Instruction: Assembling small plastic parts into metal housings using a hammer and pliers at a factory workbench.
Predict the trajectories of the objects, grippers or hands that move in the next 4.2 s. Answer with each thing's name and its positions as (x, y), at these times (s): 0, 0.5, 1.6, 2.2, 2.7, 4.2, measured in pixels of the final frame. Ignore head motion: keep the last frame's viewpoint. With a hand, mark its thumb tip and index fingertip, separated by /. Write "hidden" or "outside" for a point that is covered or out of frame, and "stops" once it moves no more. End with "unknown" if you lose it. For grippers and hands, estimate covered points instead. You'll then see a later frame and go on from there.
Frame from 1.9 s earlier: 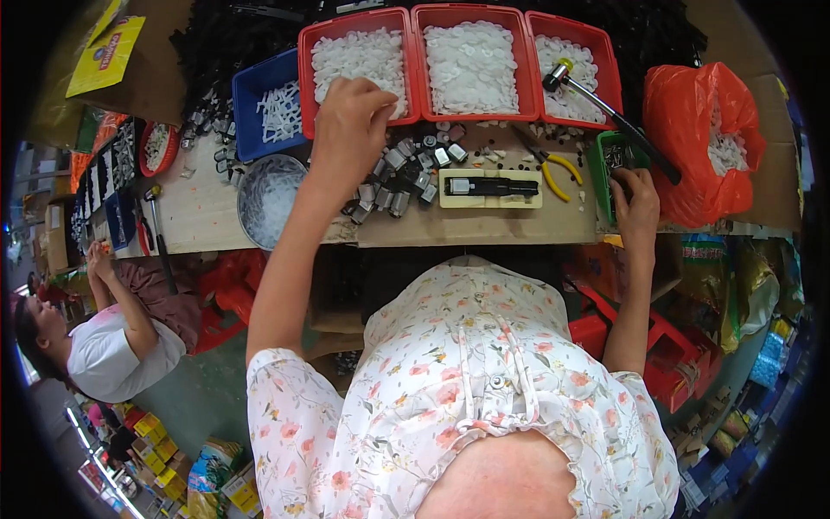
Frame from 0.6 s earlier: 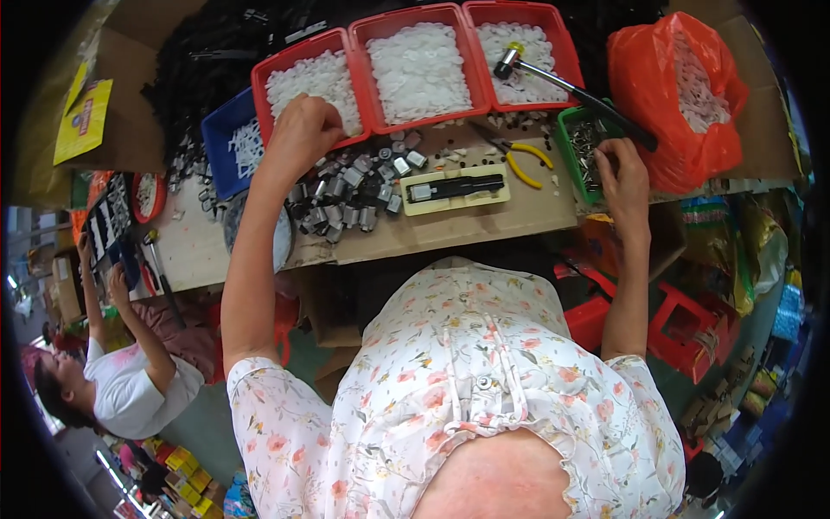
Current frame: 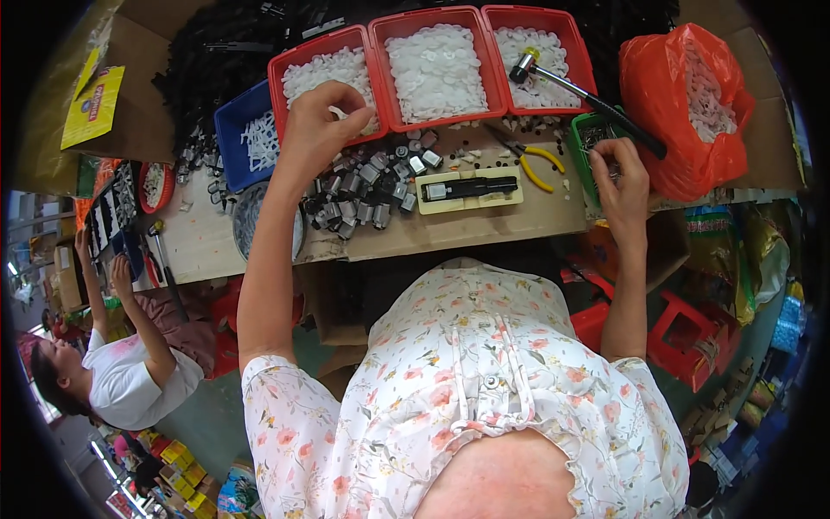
small white plastic gear: (340, 114) (435, 176) (450, 179) (457, 177) (465, 196) hidden
thin metal pin: hidden (458, 169) (463, 178) (462, 179) (467, 196) hidden
left hand: (371, 119)/(364, 111) (421, 169)/(426, 163) (433, 172)/(434, 175) (445, 177)/(445, 176) (469, 209)/(461, 180) (429, 138)/(440, 125)
right hand: (594, 154)/(600, 152) (468, 173)/(478, 166) (474, 179)/(481, 172) (470, 184)/(478, 173) (476, 197)/(476, 187) (602, 154)/(602, 146)

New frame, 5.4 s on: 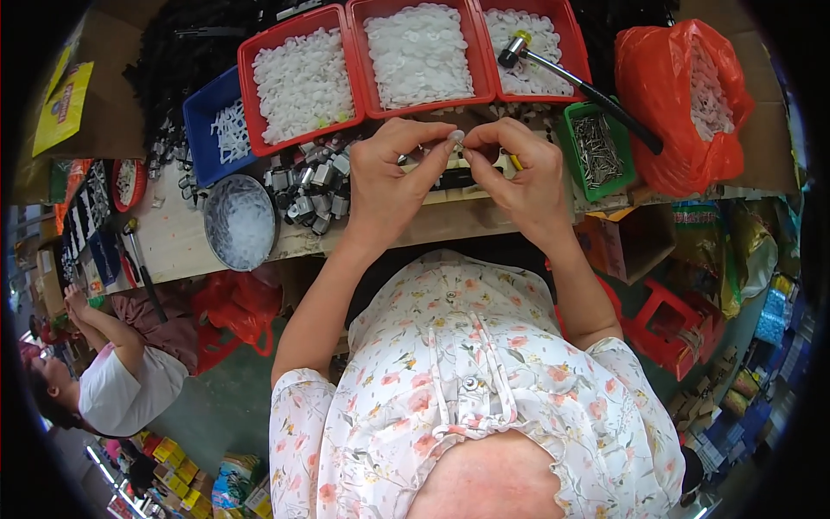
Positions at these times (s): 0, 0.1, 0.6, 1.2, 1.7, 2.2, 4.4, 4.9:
flat white plastic gear: (456, 136) (455, 138) (459, 144) (442, 173) hidden hidden hidden hidden
thin metal pin: (464, 148) (463, 148) (465, 150) (449, 173) hidden hidden hidden hidden
left hand: (446, 146)/(450, 128) (446, 148)/(449, 129) (448, 166)/(460, 145) (432, 184)/(433, 167) (444, 193)/(438, 180) (443, 193)/(440, 172) (521, 76)/(516, 72) (533, 113)/(528, 111)
right hand: (472, 154)/(473, 141) (472, 155)/(472, 144) (467, 158)/(466, 136) (466, 177)/(465, 165) (461, 181)/(461, 171) (462, 189)/(458, 177) (591, 143)/(597, 141) (558, 124)/(564, 119)

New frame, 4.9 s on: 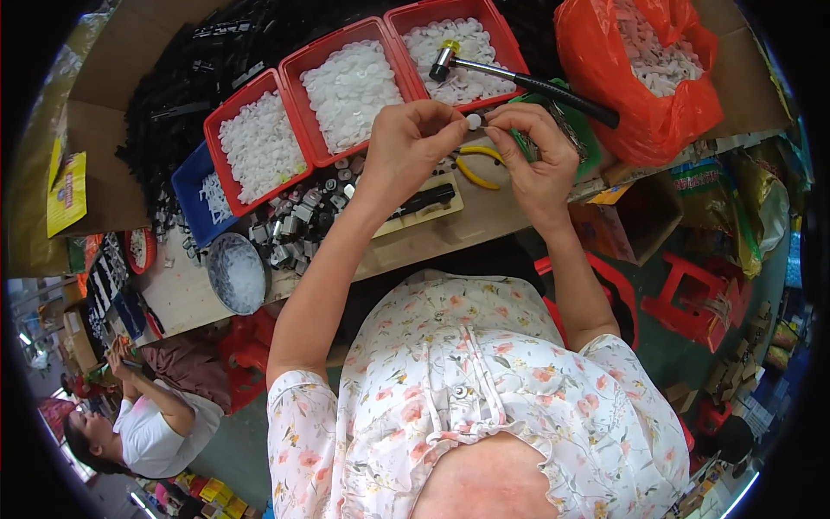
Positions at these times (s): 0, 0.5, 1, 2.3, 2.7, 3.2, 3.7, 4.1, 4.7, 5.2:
round white plastic gear: (473, 122) (465, 135) (448, 165) hidden hidden hidden hidden hidden hidden hidden
thin metal pin: (488, 126) (471, 142) (453, 171) hidden hidden hidden hidden hidden hidden hidden
long white plastic lever: hidden hidden hidden hidden hidden hidden hidden hidden (671, 39) (606, 69)
left hand: (464, 124)/(462, 123) (456, 149)/(451, 139) (452, 187)/(439, 154) (409, 235)/(409, 211) (410, 234)/(410, 211) (296, 173)/(298, 160) (284, 149)/(281, 137) (223, 189)/(220, 179) (252, 253)/(247, 244) (249, 255)/(241, 246)
right hand: (490, 128)/(495, 121) (478, 140)/(484, 132) (460, 168)/(463, 158) (428, 206)/(418, 196) (430, 205)/(414, 193) (488, 173)/(475, 152) (644, 60)/(640, 41) (651, 44)/(643, 13) (678, 52)/(671, 19) (607, 84)/(598, 30)

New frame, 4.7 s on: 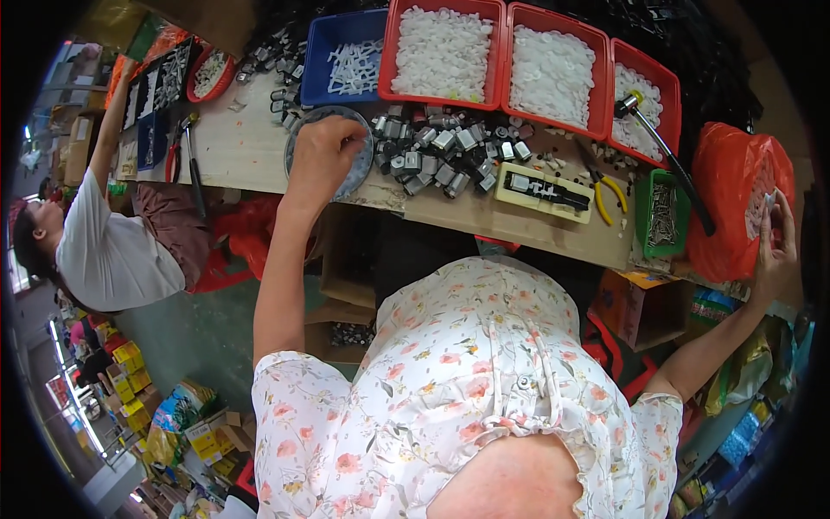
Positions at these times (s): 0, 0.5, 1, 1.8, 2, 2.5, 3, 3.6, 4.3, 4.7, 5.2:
black housing cover: hidden hidden hidden hidden hidden hidden hidden hidden (611, 47) (579, 173) (544, 188)
long white plastic lever: (770, 204) (739, 201) (592, 179) (587, 179) (577, 179) (580, 196) (576, 197) (574, 199) (574, 199) (574, 199) hidden
left hand: (356, 143)/(357, 131) (377, 141)/(373, 127) (523, 168)/(522, 153) (545, 176)/(552, 161) (546, 173)/(546, 165) (549, 193)/(555, 169) (551, 198)/(556, 186) (545, 202)/(552, 193) (545, 158)/(546, 129) (543, 138)/(543, 127) (510, 158)/(502, 137)
right hand: (770, 215)/(779, 192) (733, 209)/(751, 176) (583, 190)/(600, 171) (588, 190)/(602, 173) (584, 200)/(589, 186) (588, 218)/(596, 193) (572, 214)/(579, 195) (616, 144)/(623, 128) (635, 87)/(634, 70) (590, 198)/(599, 168) (562, 207)/(565, 181)

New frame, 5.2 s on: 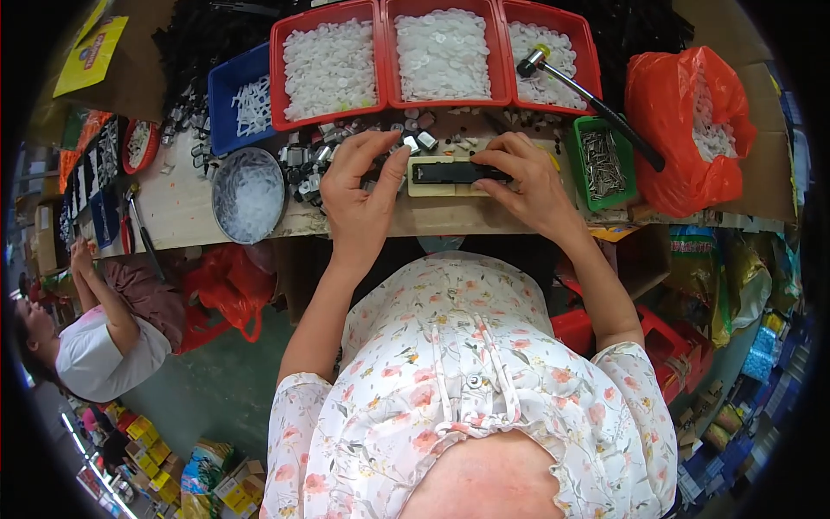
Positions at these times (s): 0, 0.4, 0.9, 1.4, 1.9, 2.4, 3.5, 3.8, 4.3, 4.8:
small hammer with black handle: (594, 103) (594, 103) (594, 103) (594, 103) (605, 135) (549, 209) (528, 197) (544, 200) (552, 221) (568, 218)
left hand: (405, 153)/(394, 135) (428, 169)/(423, 149) (425, 171)/(422, 155) (456, 202)/(463, 170) (455, 194)/(461, 168) (458, 191)/(464, 166) (466, 222)/(471, 192) (442, 221)/(449, 193) (462, 193)/(467, 173) (466, 196)/(468, 176)
right hand: (484, 186)/(479, 159) (491, 184)/(487, 158) (485, 186)/(481, 161) (528, 124)/(528, 99) (584, 125)/(583, 97) (527, 194)/(525, 166) (497, 185)/(485, 156) (506, 181)/(500, 156) (532, 200)/(532, 175) (541, 197)/(545, 172)

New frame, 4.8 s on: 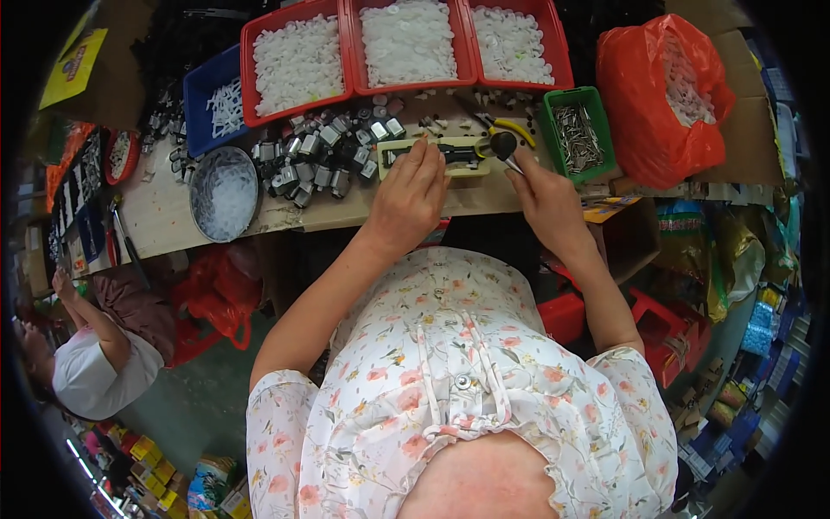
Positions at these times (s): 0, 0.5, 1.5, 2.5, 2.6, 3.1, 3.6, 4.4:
small hammer with black handle: (545, 195) (566, 139) (569, 82) stops
yellow-handled pliers: (499, 127) (499, 127) (495, 135) (479, 156) (481, 165) (474, 193) (449, 207) (497, 130)
black housing base with motor: (449, 158) (449, 158) (377, 126) (410, 158) (412, 164) (402, 229) (368, 252) hidden
black housing cover: (449, 153) (449, 153) (372, 122) (407, 156) (409, 162) (395, 229) (361, 253) hidden
left hand: (441, 182)/(440, 160) (444, 181)/(442, 157) (410, 103)/(401, 126) (426, 150)/(427, 150) (429, 158)/(430, 163) (399, 179)/(418, 237) (361, 207)/(381, 261) (198, 45)/(176, 33)
right hand: (516, 177)/(518, 151) (531, 117)/(529, 92) (509, 154)/(508, 137) (505, 174)/(493, 158) (505, 181)/(497, 170) (487, 207)/(484, 198) (466, 218)/(458, 207) (514, 151)/(503, 124)

